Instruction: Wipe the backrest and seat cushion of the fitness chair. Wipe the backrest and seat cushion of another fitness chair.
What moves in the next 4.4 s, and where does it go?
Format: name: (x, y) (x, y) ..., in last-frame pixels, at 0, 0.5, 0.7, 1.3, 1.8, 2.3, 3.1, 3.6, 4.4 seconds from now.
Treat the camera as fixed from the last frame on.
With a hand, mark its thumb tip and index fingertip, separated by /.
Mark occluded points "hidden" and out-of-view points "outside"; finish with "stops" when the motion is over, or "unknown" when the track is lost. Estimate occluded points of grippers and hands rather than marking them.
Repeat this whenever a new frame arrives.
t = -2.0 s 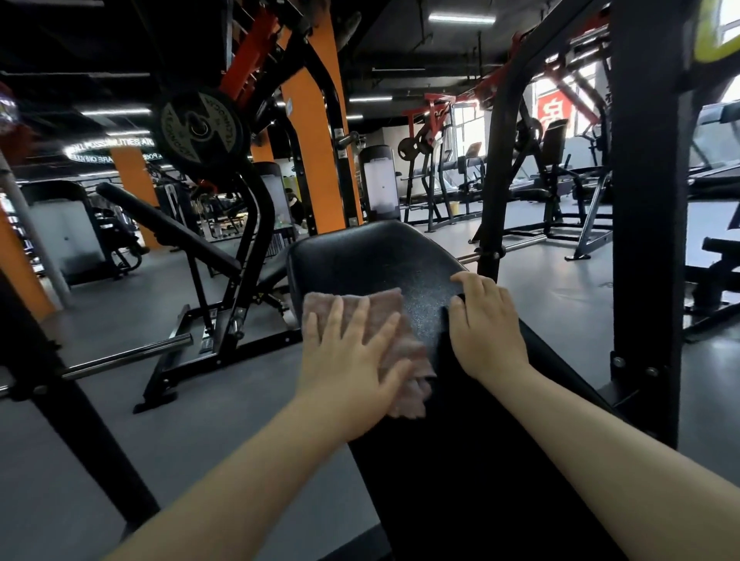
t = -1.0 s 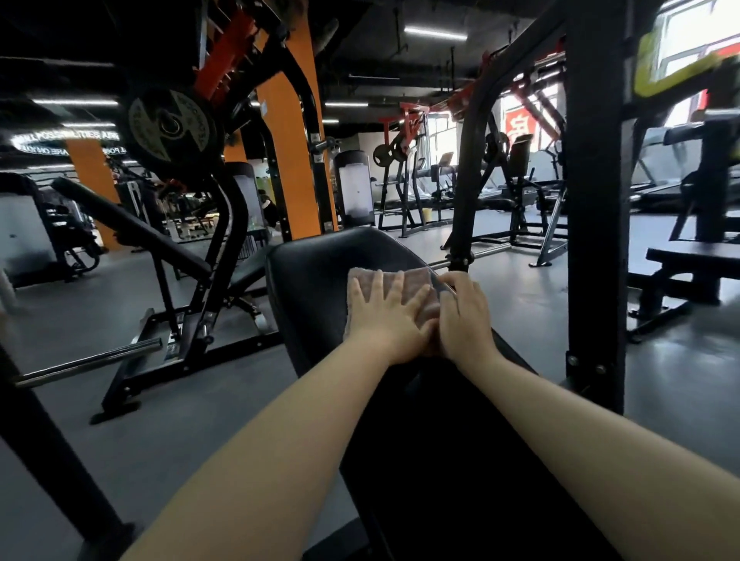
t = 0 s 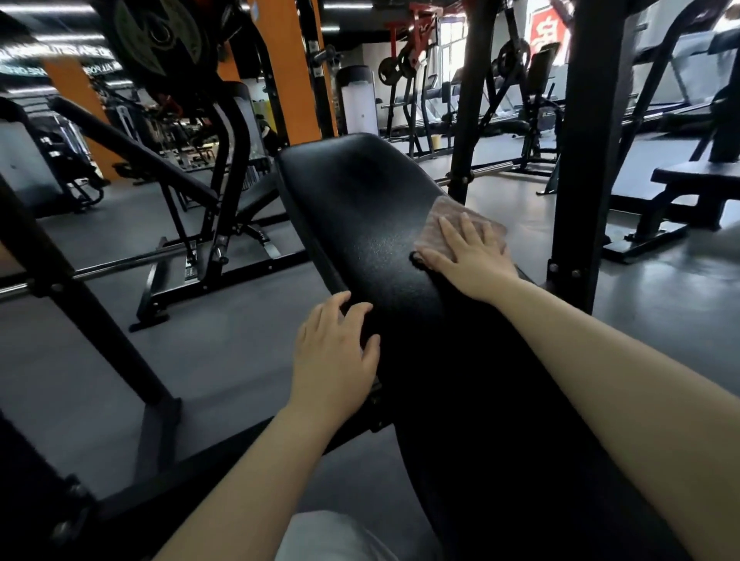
pinkish-brown cleaning cloth: (462, 237) (425, 347) (409, 342) (372, 340) (403, 403) outside hidden hidden hidden
left hand: (376, 328)/(367, 295) (377, 413)/(378, 393) (363, 410)/(362, 382) (334, 384)/(306, 328) (334, 382)/(339, 370) outside unknown
right hand: (423, 249)/(441, 215) (378, 384)/(375, 325) (364, 386)/(358, 328) (347, 390)/(341, 354) (363, 372)/(353, 332) outside unknown

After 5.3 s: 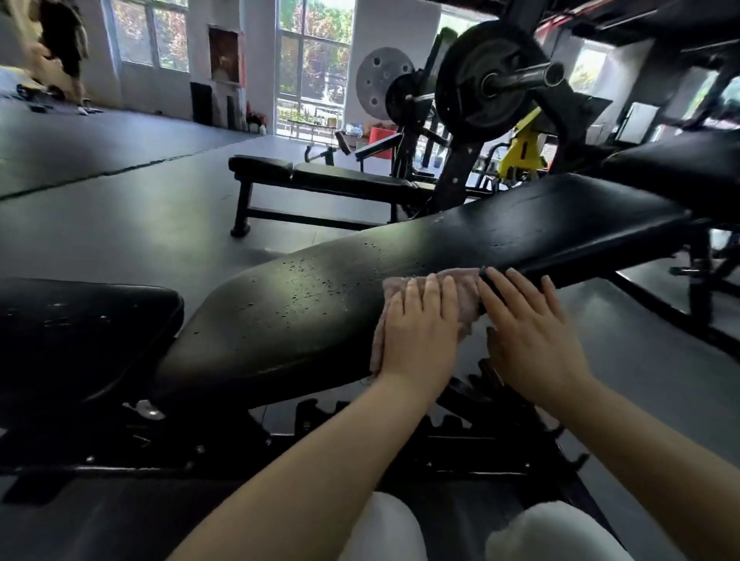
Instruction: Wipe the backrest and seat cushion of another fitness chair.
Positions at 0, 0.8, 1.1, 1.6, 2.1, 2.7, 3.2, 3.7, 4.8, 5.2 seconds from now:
pinkish-brown cleaning cloth: (425, 312) (571, 251) (613, 242) (649, 232) (659, 226) (630, 199) (612, 189) (650, 197) (648, 234) (530, 277)
left hand: (451, 337)/(434, 300) (585, 280)/(607, 201) (635, 254)/(646, 189) (681, 244)/(688, 176) (655, 223)/(685, 202) (604, 200)/(622, 190) (609, 190)/(628, 180) (646, 196)/(670, 189) (528, 288)/(551, 261) (478, 297)/(480, 270)
right hand: (493, 330)/(484, 284) (661, 277)/(677, 227) (675, 284)/(685, 233) outside (687, 208)/(664, 207) (641, 147)/(612, 179) (613, 141)/(590, 173) (659, 162)/(626, 182) (691, 206)/(718, 221) (536, 258)/(579, 283)

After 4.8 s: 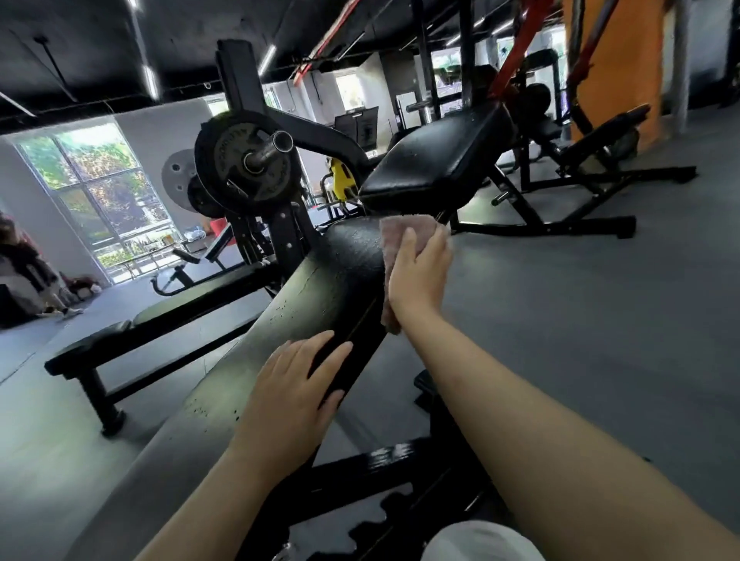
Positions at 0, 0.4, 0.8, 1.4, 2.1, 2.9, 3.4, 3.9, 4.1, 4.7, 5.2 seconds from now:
pinkish-brown cleaning cloth: (405, 260) (338, 368) (356, 352) (316, 423) (447, 347) (421, 166) (429, 186) (405, 179) (410, 179) (410, 189) (460, 178)
left hand: (338, 387)/(344, 343) (297, 435)/(293, 392) (281, 428)/(293, 387) (265, 430)/(279, 390) (363, 344)/(361, 316) (399, 220)/(409, 212) (385, 217)/(414, 207) (401, 218)/(410, 212) stops
right hand: (411, 228)/(442, 220) (327, 353)/(383, 338) (361, 309)/(402, 306) (320, 390)/(337, 375) (443, 303)/(439, 304) (415, 159)/(422, 164) (427, 200)/(422, 179) (380, 209)/(363, 208) (399, 212)/(387, 217) (413, 230)/(384, 221) (471, 196)/(440, 208)

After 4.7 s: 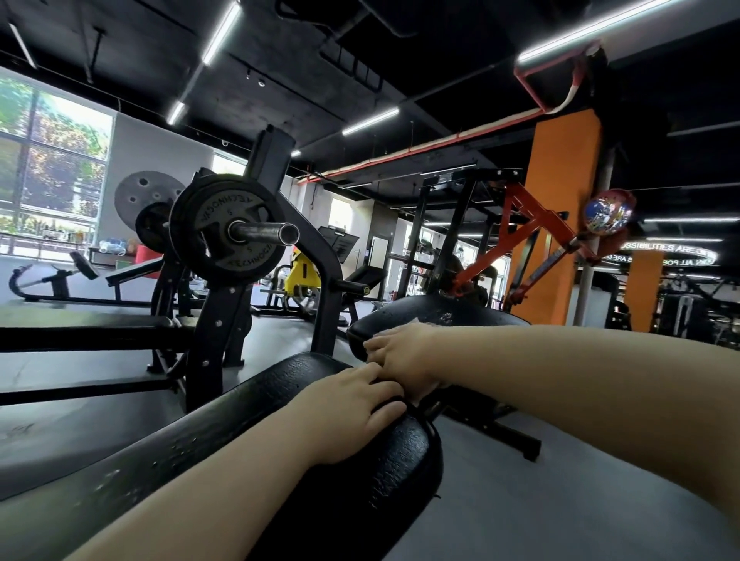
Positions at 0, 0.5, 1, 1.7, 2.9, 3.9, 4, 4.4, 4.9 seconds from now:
pinkish-brown cleaning cloth: (410, 356) (482, 382) (482, 364) (506, 351) (478, 312) (542, 351) (545, 354) (534, 348) (520, 342)
left hand: (408, 407)/(409, 396) (413, 405)/(413, 392) (436, 392)/(438, 349) (474, 377)/(480, 365) (473, 319)/(487, 301) (554, 328)/(549, 332) (558, 337)/(536, 322) unknown
right hand: (398, 406)/(365, 375) (490, 410)/(448, 405) (464, 360)/(453, 339) (502, 317)/(490, 304) (486, 256)/(465, 297) (578, 301)/(531, 333) (584, 300)/(534, 329) (601, 304)/(557, 328) (578, 314)/(535, 319)

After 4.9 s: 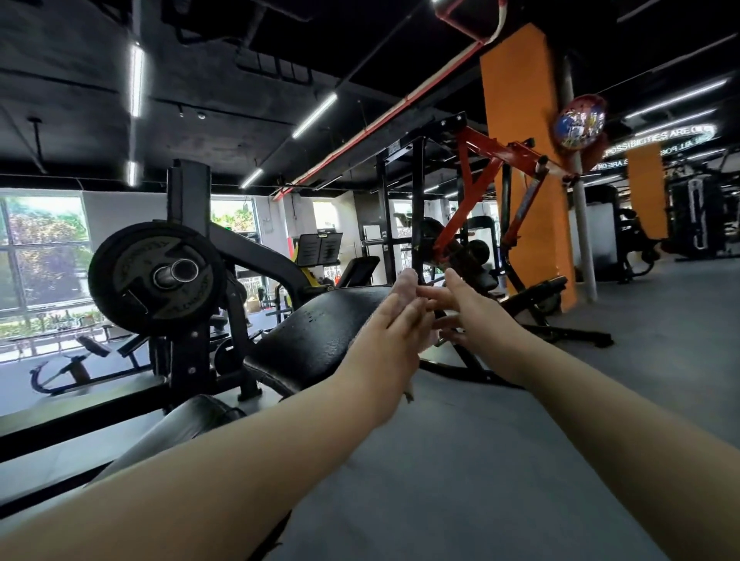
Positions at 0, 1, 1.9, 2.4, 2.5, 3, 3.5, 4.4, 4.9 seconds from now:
pinkish-brown cleaning cloth: (405, 318) (373, 349) (315, 456) outside outside hidden hidden hidden hidden
left hand: (408, 356)/(425, 310) (314, 441)/(370, 397) (186, 488)/(209, 481) outside unknown
right hand: (445, 269)/(407, 289) (385, 310)/(415, 289) (314, 417)/(338, 353) outside outside unknown

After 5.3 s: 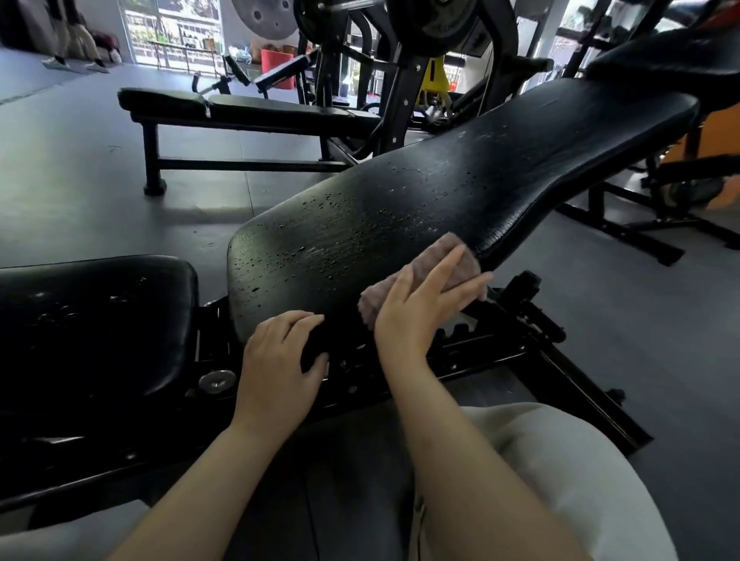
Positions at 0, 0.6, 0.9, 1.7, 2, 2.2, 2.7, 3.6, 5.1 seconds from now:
pinkish-brown cleaning cloth: (421, 283) (401, 297) (357, 319) (405, 301) (325, 331) (287, 341) (270, 343) (261, 327) (267, 343)
left hand: (320, 359)/(319, 320) (277, 383)/(274, 331) (271, 380)/(277, 330) (227, 368)/(246, 333) (217, 367)/(234, 330) (192, 368)/(192, 339) (271, 322)/(248, 309) (270, 310)/(245, 293) (256, 311)/(239, 291)
right hand: (408, 265)/(460, 246) (386, 275)/(457, 284) (334, 298)/(408, 290) (366, 324)/(366, 273) (300, 371)/(276, 324) (242, 370)/(207, 324) (289, 341)/(281, 326) (295, 324)/(296, 314) (340, 320)/(335, 308)

